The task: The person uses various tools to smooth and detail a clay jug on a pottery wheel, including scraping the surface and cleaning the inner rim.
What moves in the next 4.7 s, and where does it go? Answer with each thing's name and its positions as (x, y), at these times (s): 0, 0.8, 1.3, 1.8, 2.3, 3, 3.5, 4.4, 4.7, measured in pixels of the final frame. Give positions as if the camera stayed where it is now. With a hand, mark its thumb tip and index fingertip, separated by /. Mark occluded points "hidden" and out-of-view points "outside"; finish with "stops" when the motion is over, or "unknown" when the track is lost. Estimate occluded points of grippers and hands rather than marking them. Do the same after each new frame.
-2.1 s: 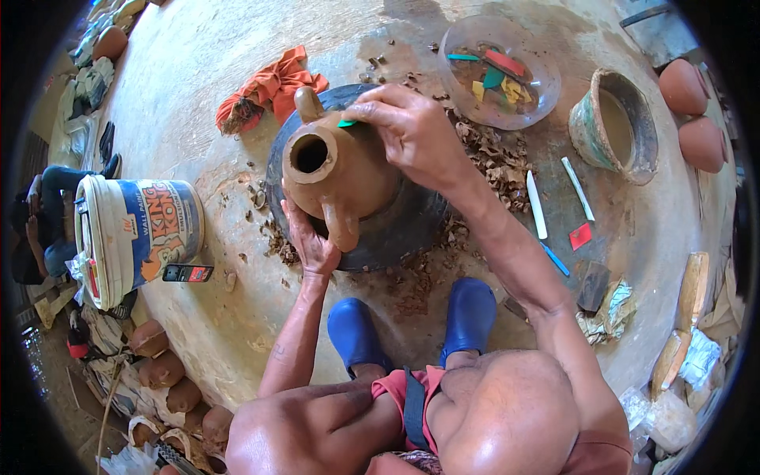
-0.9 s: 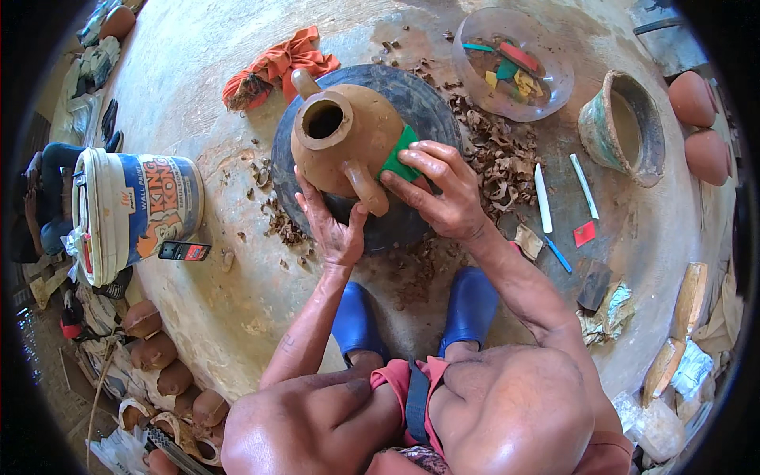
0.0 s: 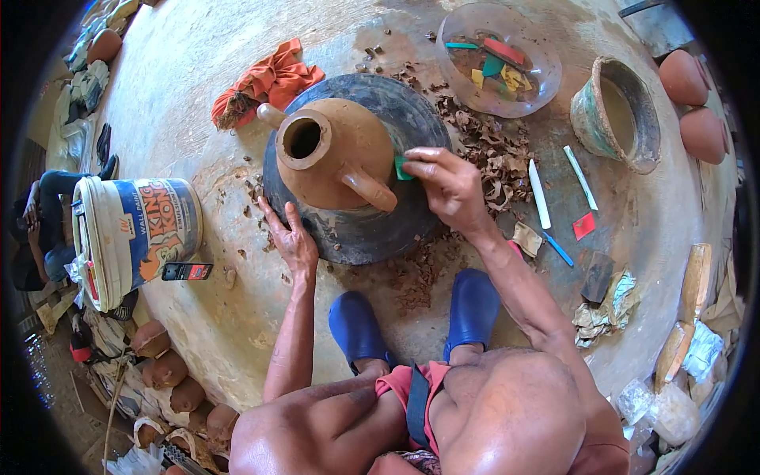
two-handled clay jug: (335, 152) (339, 149) (337, 151) (333, 150) (332, 151) (322, 162) (323, 164) (322, 166) (316, 166)
green plastic scraper: (403, 167) (379, 156) (390, 179) (389, 184) (392, 180) (375, 149) (371, 130) (369, 118) (395, 131)
left hand: (287, 203)/(259, 198) (276, 206)/(269, 201) (292, 208)/(265, 195) (292, 213)/(263, 197) (300, 224)/(271, 211) (349, 224)/(278, 185) (348, 221)/(284, 189) (328, 217)/(301, 194) (327, 224)/(300, 193)
right hand: (421, 169)/(401, 154) (395, 171)/(382, 147) (410, 193)/(385, 176) (406, 199)/(384, 183) (402, 201)/(384, 189) (383, 138)/(378, 127) (381, 132)/(370, 117) (388, 126)/(375, 114) (404, 139)/(396, 124)

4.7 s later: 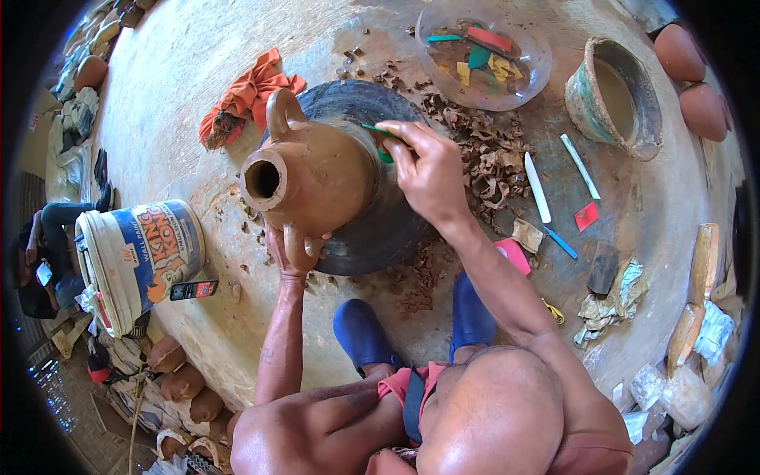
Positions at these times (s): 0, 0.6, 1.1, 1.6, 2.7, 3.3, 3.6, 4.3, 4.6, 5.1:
green plastic scraper: (381, 140) (332, 142) (382, 191) (383, 192) (355, 152) (361, 173) (384, 176) (359, 178) (331, 155) (325, 123)
left hand: (325, 233)/(295, 205) (343, 224)/(306, 206) (348, 223)/(285, 204) (353, 226)/(277, 209) (338, 225)/(276, 198) (348, 228)/(303, 206) (345, 228)/(303, 209) (337, 234)/(274, 180) (336, 234)/(268, 182) (273, 205)/(227, 193)
right hand: (391, 148)/(381, 133) (370, 163)/(338, 144) (398, 213)/(372, 198) (395, 219)/(375, 209) (378, 161)/(354, 150) (380, 191)/(357, 180) (402, 190)/(386, 175) (387, 175)/(357, 162) (363, 159)/(331, 151) (355, 124)/(331, 110)

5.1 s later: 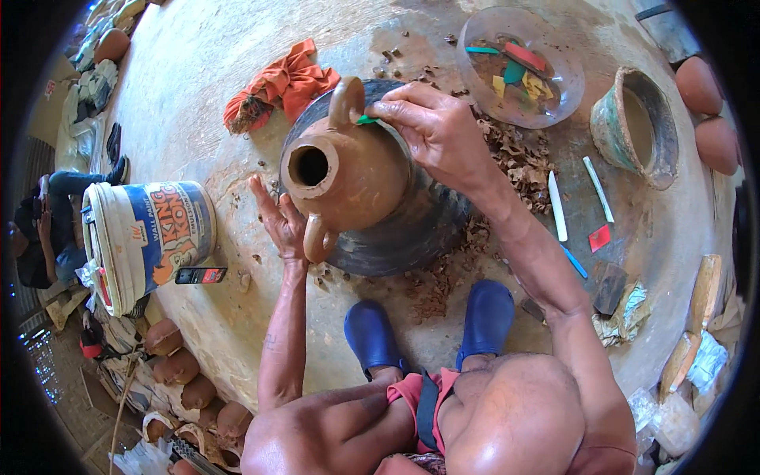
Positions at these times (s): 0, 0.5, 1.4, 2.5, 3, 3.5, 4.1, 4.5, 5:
green plastic scraper: (366, 120) (403, 146) (401, 141) (399, 148) (421, 170) (414, 197) (392, 144) (420, 153) (413, 146)
dark round pottery wheel: (376, 178) (374, 177) (378, 179) (374, 185) (381, 182) (379, 186) (373, 182) (369, 184) (360, 188)
left hand: (294, 198)/(247, 181) (290, 194)/(262, 173) (316, 218)/(281, 199) (296, 221)/(274, 221) (304, 229)/(292, 225) (356, 249)/(367, 244) (302, 223)/(309, 214) (313, 235)/(318, 228) (345, 250)/(349, 243)
right hand: (395, 124)/(373, 108) (426, 156)/(405, 143) (408, 153)/(401, 141) (423, 162)/(404, 144) (430, 183)/(422, 168) (421, 200)/(417, 181) (421, 163)/(402, 145) (435, 160)/(424, 142) (421, 135)/(417, 120)

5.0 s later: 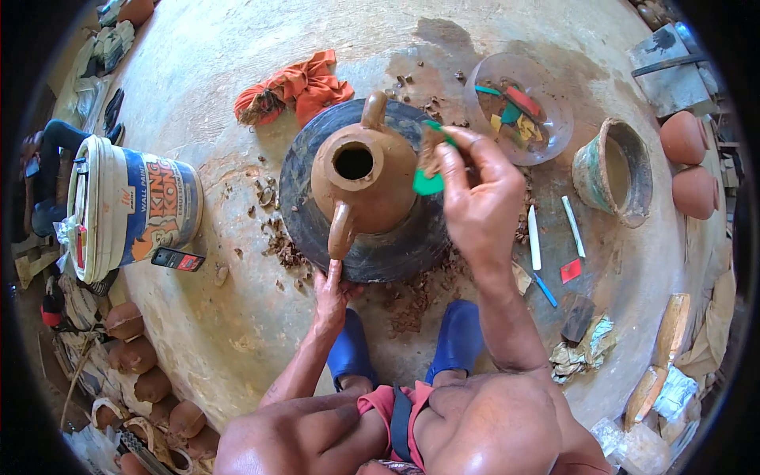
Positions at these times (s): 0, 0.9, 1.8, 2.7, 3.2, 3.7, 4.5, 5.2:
green plastic scraper: (430, 159) (399, 164) (417, 167) (424, 174) (424, 212) (413, 205) (417, 211) (429, 186)
left hand: (332, 255)/(334, 250) (328, 250)/(329, 243) (330, 250)/(331, 243) (339, 256)/(335, 250) (346, 259)/(344, 254) (358, 264)/(354, 259) (379, 270)/(385, 270) (328, 245)/(335, 244)
right hand: (439, 151)/(437, 138) (407, 138)/(398, 127) (435, 183)/(429, 163) (439, 191)/(428, 169) (428, 231)/(409, 216) (414, 235)/(392, 219) (416, 242)/(398, 226) (433, 194)/(428, 180)

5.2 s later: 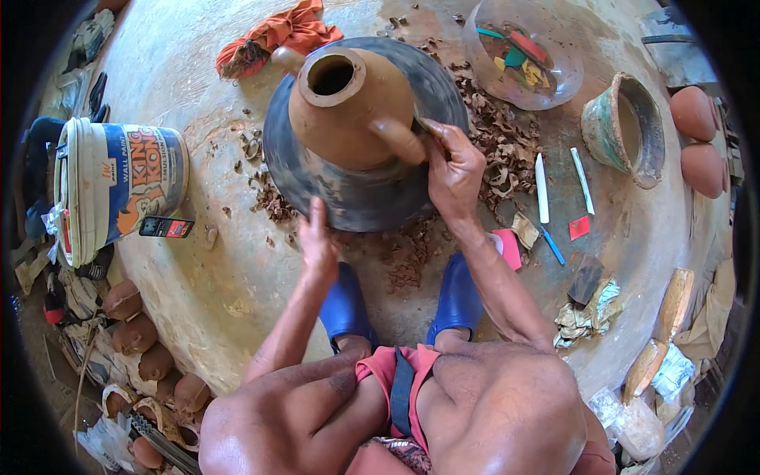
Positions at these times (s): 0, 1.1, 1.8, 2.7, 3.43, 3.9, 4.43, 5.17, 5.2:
two-handled clay jug: (351, 109) (348, 115) (344, 114) (321, 109) (326, 116) (339, 116) (340, 116) stops
green plastic scraper: (418, 125) (411, 140) (392, 144) (383, 135) (438, 140) (511, 152) (544, 154) (390, 123) (391, 134)
left hand: (312, 198)/(321, 197) (268, 181)/(292, 183) (352, 223)/(372, 231) (267, 181)/(277, 184) (258, 165)/(273, 157) (278, 184)/(286, 181) (309, 206)/(313, 203) (291, 192)/(299, 188) (297, 195)/(304, 191)
right hand: (423, 134)/(417, 118) (411, 149)/(407, 132) (401, 158)/(400, 139) (389, 150)/(389, 132) (445, 143)/(447, 121) (518, 164)/(516, 153) (544, 165)/(546, 153) (411, 142)/(401, 114) (405, 156)/(395, 128)

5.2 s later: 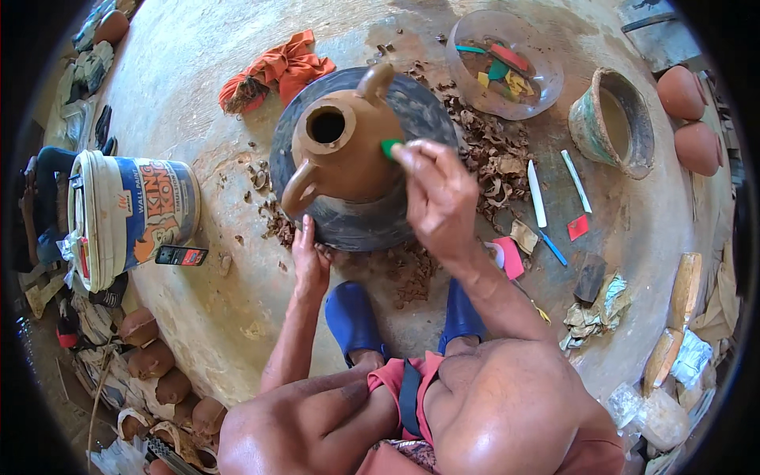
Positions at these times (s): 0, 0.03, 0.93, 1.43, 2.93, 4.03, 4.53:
green plastic scraper: (391, 148) (392, 158) (400, 153) (399, 163) (421, 155) (371, 157) (370, 133)
left hand: (305, 216)/(312, 212) (310, 218)/(317, 215) (368, 235)/(384, 240) (343, 231)/(360, 232) (404, 236)/(417, 248) (337, 230)/(356, 230) (363, 233)/(384, 241)
right hand: (411, 164)/(399, 140) (407, 177)/(395, 153) (414, 178)/(401, 158) (410, 196)/(387, 176) (432, 156)/(430, 141) (390, 177)/(373, 153) (386, 161)/(357, 146)

